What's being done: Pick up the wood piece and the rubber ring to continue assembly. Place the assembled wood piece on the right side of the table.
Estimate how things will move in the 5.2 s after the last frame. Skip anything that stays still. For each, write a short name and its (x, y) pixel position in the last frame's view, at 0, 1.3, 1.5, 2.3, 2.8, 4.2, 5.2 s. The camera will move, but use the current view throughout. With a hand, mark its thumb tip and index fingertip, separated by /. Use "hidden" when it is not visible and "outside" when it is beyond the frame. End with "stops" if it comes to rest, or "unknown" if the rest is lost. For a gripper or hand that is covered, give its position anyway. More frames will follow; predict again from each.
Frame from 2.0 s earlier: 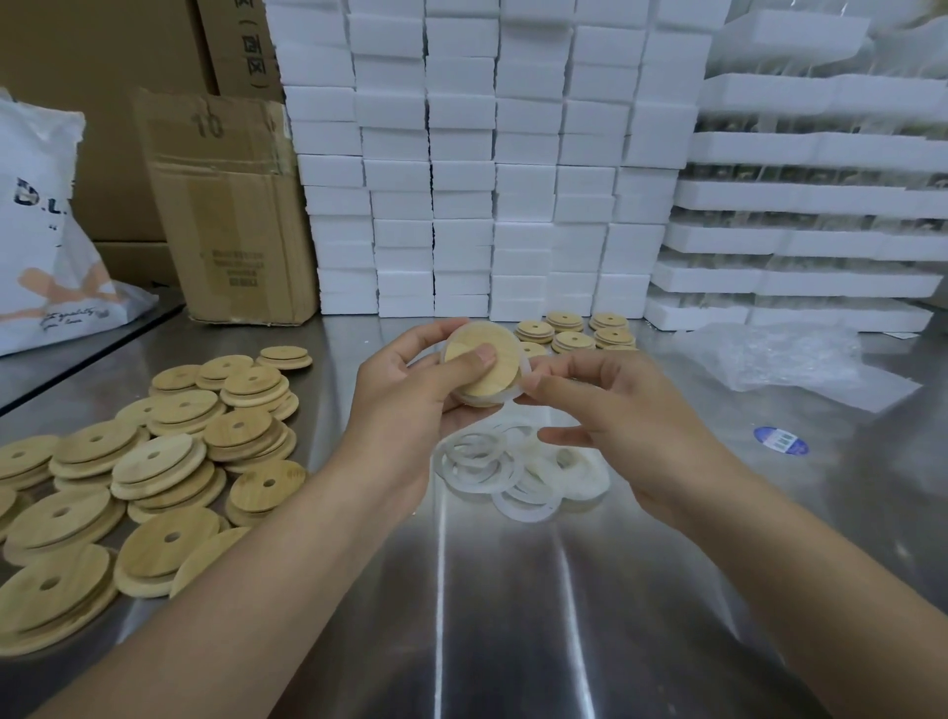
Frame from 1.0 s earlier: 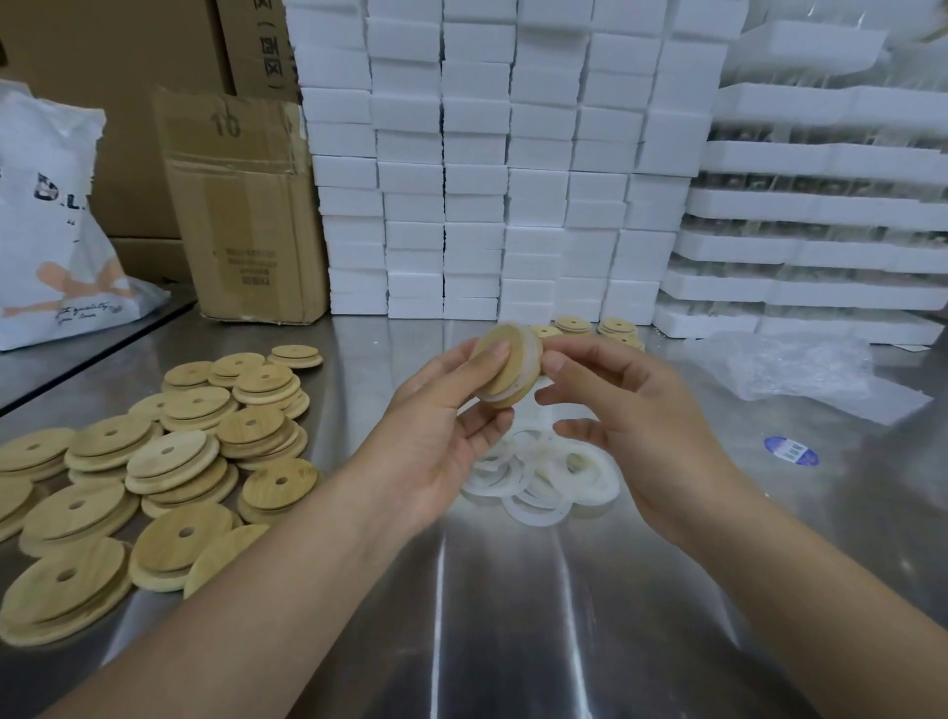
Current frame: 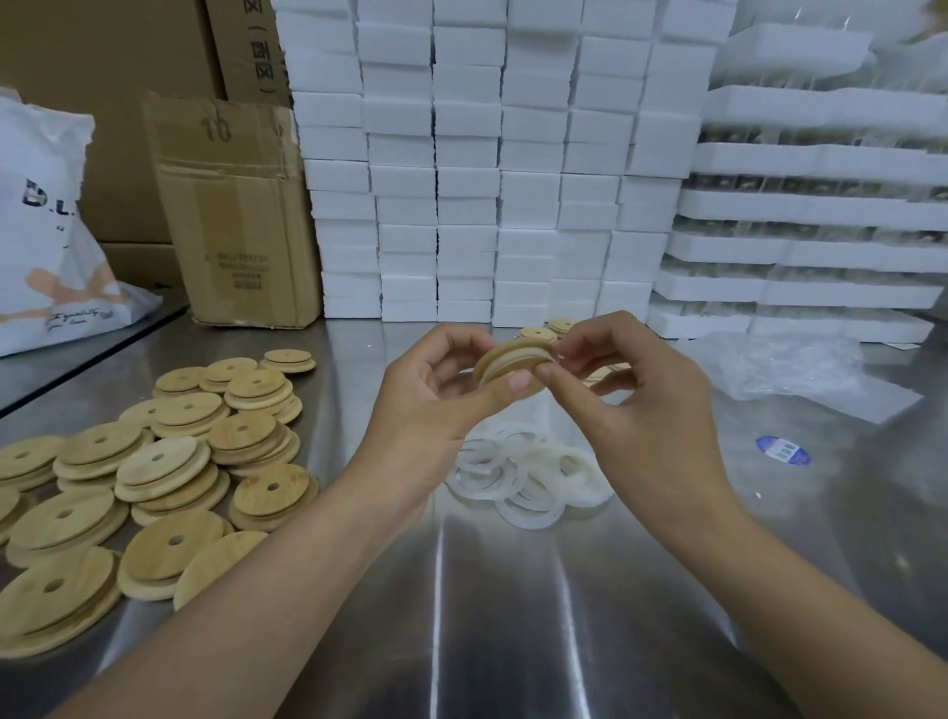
round wooden lid: (515, 365) (540, 385) (598, 411) (573, 385) (563, 379) stops
round wooden lid: (273, 494) (273, 494) (273, 494) (273, 494) hidden (443, 444) (484, 411)
translucent rubber ring: hidden hidden hidden hidden hidden (531, 472) (531, 406)
left hand: (533, 383)/(503, 353) (486, 371)/(494, 354) (499, 416)/(506, 405) (440, 400)/(460, 380) (399, 407)/(428, 384) (473, 453)/(445, 410) (473, 386)/(496, 392)
right hand: (545, 371)/(561, 360) (547, 410)/(564, 360) (595, 427)/(621, 405) (594, 434)/(570, 405) (592, 432)/(568, 409) (515, 462)/(515, 448) (561, 375)/(549, 390)

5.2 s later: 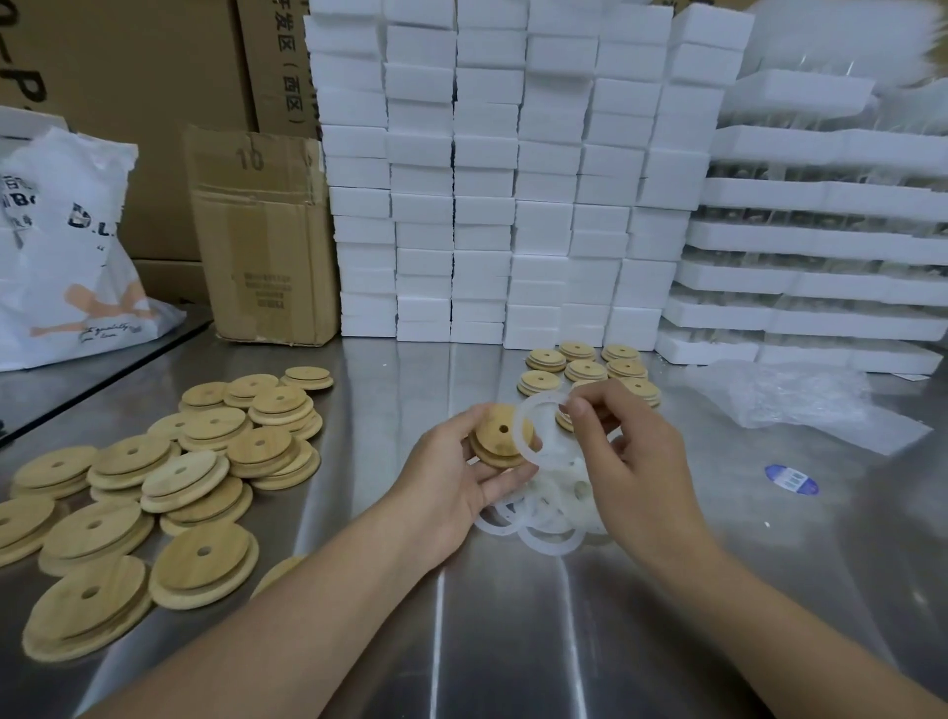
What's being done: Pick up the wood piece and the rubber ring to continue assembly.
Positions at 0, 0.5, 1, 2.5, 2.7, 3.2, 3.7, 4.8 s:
round wooden lid: (501, 434) (534, 444) (535, 447) (535, 461) (536, 461) (533, 460) (525, 451) (514, 434)
translucent rubber ring: (545, 430) (534, 447) (533, 450) (537, 451) (538, 450) (538, 445) (526, 440) (520, 433)
left hand: (488, 409)/(510, 415) (515, 423)/(542, 420) (519, 424)/(542, 415) (522, 424)/(547, 423) (522, 423)/(547, 422) (522, 424)/(542, 413) (528, 429)/(531, 404) (506, 415)/(514, 394)
right hand: (574, 401)/(562, 415) (552, 420)/(552, 424) (550, 424)/(554, 426) (553, 424)/(548, 431) (557, 425)/(552, 433) (554, 433)/(555, 440) (549, 439)/(554, 450) (542, 448)/(563, 459)

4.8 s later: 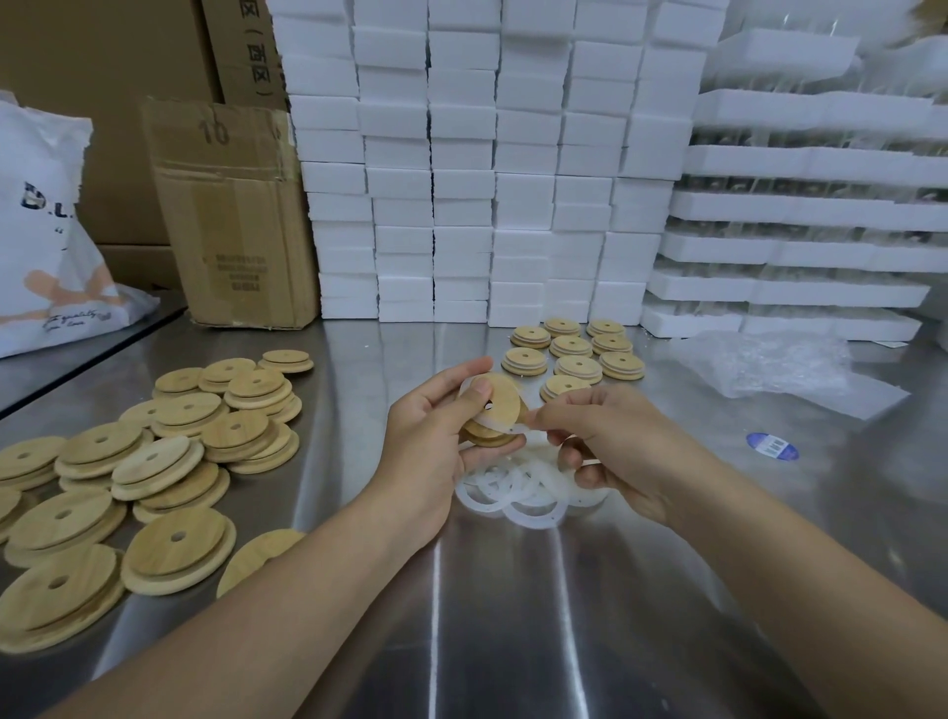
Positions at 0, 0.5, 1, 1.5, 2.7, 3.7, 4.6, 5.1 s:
round wooden lid: (493, 408) (495, 411) (490, 412) (489, 414) (511, 430) (508, 424) (502, 414) (513, 402)
translucent rubber ring: (501, 408) (507, 411) (490, 412) (490, 414) (513, 424) (509, 420) (507, 417) (512, 405)
left hand: (487, 391)/(495, 369) (490, 393)/(498, 370) (487, 393)/(496, 370) (489, 386)/(501, 373) (497, 398)/(516, 389) (482, 390)/(508, 387) (473, 378)/(504, 375) (486, 371)/(503, 358)
right hand: (523, 422)/(545, 432) (534, 411)/(550, 417) (504, 434)/(523, 449) (505, 436)/(523, 448) (538, 398)/(535, 408) (536, 408)/(543, 406) (524, 443)/(553, 409) (521, 415)/(530, 424)

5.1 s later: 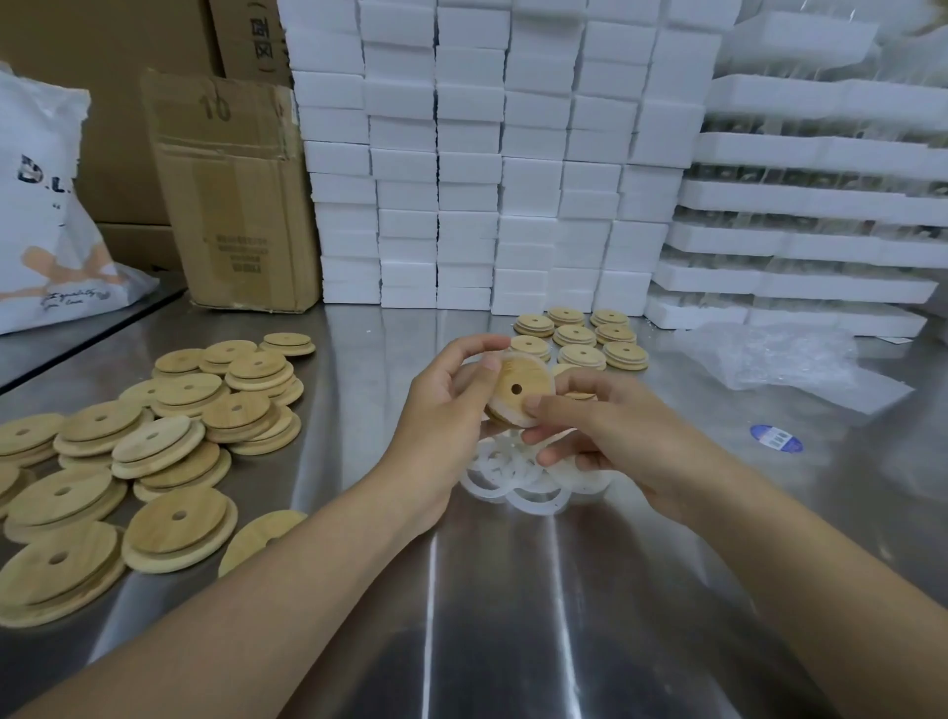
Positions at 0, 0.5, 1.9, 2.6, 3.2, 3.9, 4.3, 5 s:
round wooden lid: (518, 388) (546, 356) (528, 369) (526, 378) (525, 393) (527, 408) (534, 369) (539, 364)
translucent rubber ring: (517, 391) (546, 357) (530, 368) (528, 376) (529, 390) (531, 402) (527, 373) (535, 367)
left hand: (492, 356)/(509, 343) (516, 376)/(513, 381) (488, 354)/(490, 362) (496, 351)/(498, 353) (504, 358)/(511, 357) (519, 374)/(521, 371) (499, 349)/(523, 335) (507, 347)/(525, 327)
right hand: (526, 401)/(535, 410) (534, 382)/(529, 377) (525, 399)/(521, 395) (531, 410)/(522, 401) (531, 423)/(517, 410) (536, 433)/(534, 427) (547, 398)/(529, 400) (554, 389)/(535, 392)

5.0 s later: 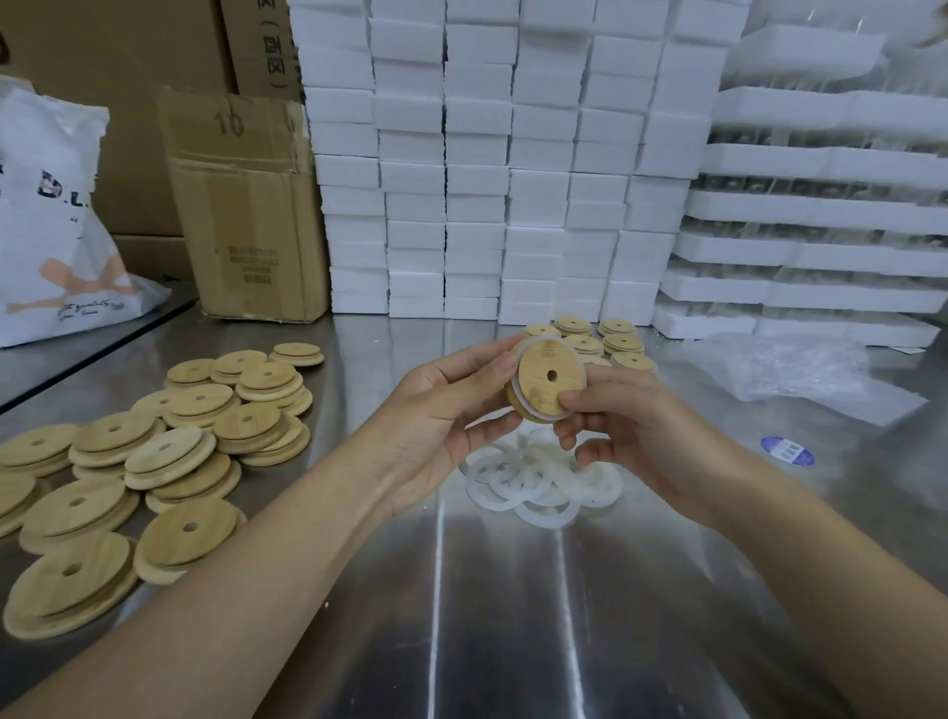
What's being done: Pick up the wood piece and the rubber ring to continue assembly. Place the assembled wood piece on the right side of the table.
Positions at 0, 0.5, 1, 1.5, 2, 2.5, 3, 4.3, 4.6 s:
round wooden lid: (548, 378) (544, 376) (571, 381) (638, 407) (664, 401) (627, 384) stops
round wooden lid: (247, 424) (247, 424) (247, 424) (247, 424) (247, 424) (247, 424) (247, 424) hidden (470, 402)
left hand: (517, 360)/(534, 340) (556, 394)/(543, 336) (560, 408)/(535, 336) (521, 398)/(526, 384) (513, 399)/(525, 393) (507, 409)/(524, 410) (499, 449)/(506, 444) (463, 392)/(465, 407) (456, 369)/(480, 392)
right hand: (563, 403)/(544, 404) (558, 375)/(523, 394) (566, 370)/(564, 366) (616, 408)/(674, 430) (665, 417)/(693, 455) (646, 422)/(630, 408) (548, 450)/(556, 442) (568, 372)/(558, 382) (565, 374)/(556, 389)

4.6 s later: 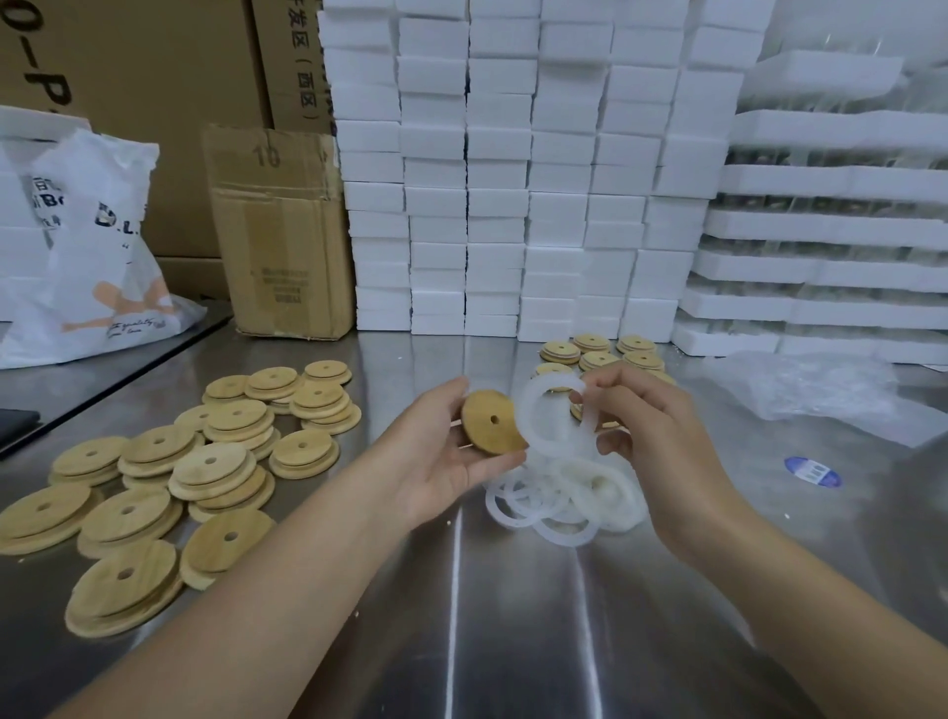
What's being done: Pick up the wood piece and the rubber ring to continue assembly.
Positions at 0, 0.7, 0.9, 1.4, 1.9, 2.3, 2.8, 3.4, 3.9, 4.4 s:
round wooden lid: (493, 421) (477, 410) (472, 410) (471, 409) (472, 411) (473, 412) (473, 413) (488, 410) (531, 414) (526, 436)
translucent rubber ring: (557, 414) hidden hidden hidden (539, 498) (539, 491) (542, 489) (548, 425) (558, 410) (550, 432)
left hand: (479, 388)/(501, 409) (460, 395)/(481, 382) (455, 395)/(477, 381) (456, 394)/(479, 381) (457, 394)/(484, 382) (457, 394)/(484, 382) (457, 393)/(482, 380) (475, 370)/(501, 379) (533, 378)/(551, 376) (526, 388)/(552, 415)
right hand: (585, 394)/(577, 409) (563, 424)/(568, 427) (553, 448)/(562, 441) (527, 516)/(541, 503) (529, 511)/(545, 497) (541, 483)/(548, 489) (550, 487)/(553, 490) (575, 402)/(574, 406) (585, 383)/(584, 389) (575, 403)/(575, 410)

